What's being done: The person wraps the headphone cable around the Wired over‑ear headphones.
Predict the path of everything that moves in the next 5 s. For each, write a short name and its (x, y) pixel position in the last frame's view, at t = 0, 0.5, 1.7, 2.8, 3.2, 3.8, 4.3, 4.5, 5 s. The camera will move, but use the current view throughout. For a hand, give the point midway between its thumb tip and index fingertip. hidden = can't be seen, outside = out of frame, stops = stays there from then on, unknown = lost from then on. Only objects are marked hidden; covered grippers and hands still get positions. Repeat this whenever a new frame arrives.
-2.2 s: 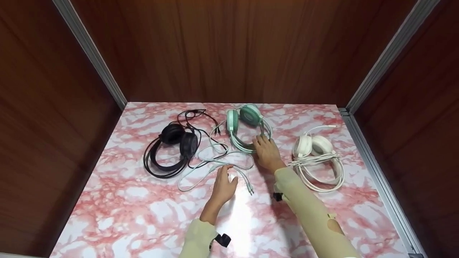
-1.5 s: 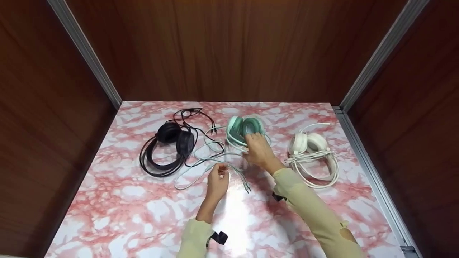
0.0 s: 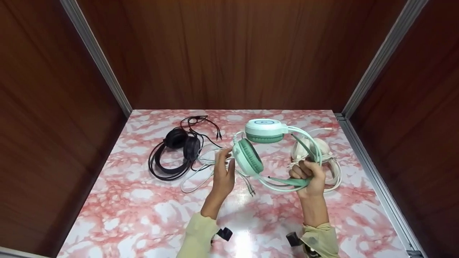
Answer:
mint green wired headphones: (275, 153) (269, 152) (282, 153) (264, 178) (274, 148) (300, 126) (315, 124) (314, 127) (277, 151)
right hand: (312, 165) (304, 166) (308, 154) (305, 162) (317, 153) (337, 141) (340, 136) (334, 137) (299, 146)

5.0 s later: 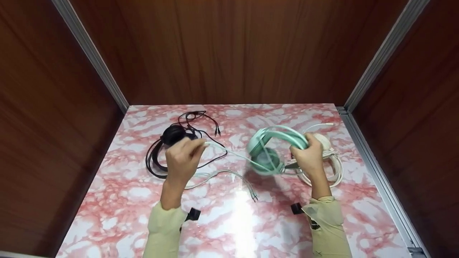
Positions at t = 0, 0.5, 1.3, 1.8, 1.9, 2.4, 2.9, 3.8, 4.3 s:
mint green wired headphones: (276, 149) (261, 177) (281, 147) (288, 134) (293, 130) (311, 125) (285, 141) (258, 185) (261, 164)
left hand: (210, 141) (222, 121) (247, 165) (243, 183) (241, 184) (237, 194) (231, 162) (225, 138) unknown
right hand: (299, 143) (293, 160) (322, 151) (329, 146) (332, 145) (336, 138) (310, 145) (294, 168) (309, 160)

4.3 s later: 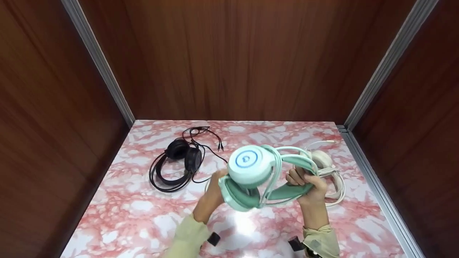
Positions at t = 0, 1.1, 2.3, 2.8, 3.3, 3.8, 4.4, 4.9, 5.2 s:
mint green wired headphones: (264, 177) (295, 154) (247, 190) (238, 211) (240, 197) (247, 184) (255, 175) (260, 157) (266, 158)
right hand: (311, 174) (326, 164) (270, 177) (269, 194) (279, 191) (281, 192) (276, 187) (290, 188) (282, 201)

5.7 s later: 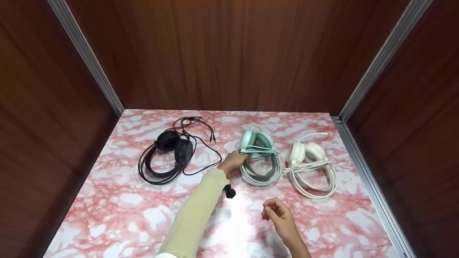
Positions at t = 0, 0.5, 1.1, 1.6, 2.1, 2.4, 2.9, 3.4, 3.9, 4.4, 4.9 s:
black wired headphones: (166, 156) (166, 156) (166, 156) (166, 156) (167, 155) (167, 160) (171, 165) (175, 165) (164, 159) (159, 162) (180, 170)
left hand: (251, 155) (244, 160) (227, 180) (198, 186) (173, 175) (175, 181) (179, 184) (185, 181) (163, 174) (149, 178) (148, 182)
right hand: (267, 204) (266, 205) (248, 196) (240, 200) (234, 193) (233, 195) (238, 202) (245, 201) (254, 198) (260, 200) (262, 175)

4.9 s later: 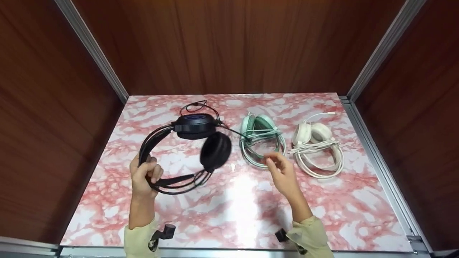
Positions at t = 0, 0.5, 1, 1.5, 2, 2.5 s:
black wired headphones: (186, 152) (227, 153) (242, 134) (209, 126) (181, 134) (182, 141)
left hand: (156, 163) (192, 157) (210, 149) (189, 144) (171, 144) (171, 145)
right hand: (268, 155) (253, 138) (244, 149) (256, 160) (280, 157) (305, 141)

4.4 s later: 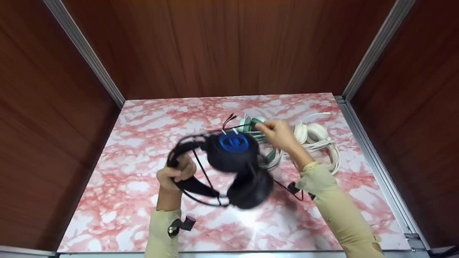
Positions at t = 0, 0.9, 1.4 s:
black wired headphones: (221, 169) (163, 127) (167, 131)
left hand: (185, 163) (147, 147) (154, 145)
right hand: (263, 128) (286, 179) (309, 168)

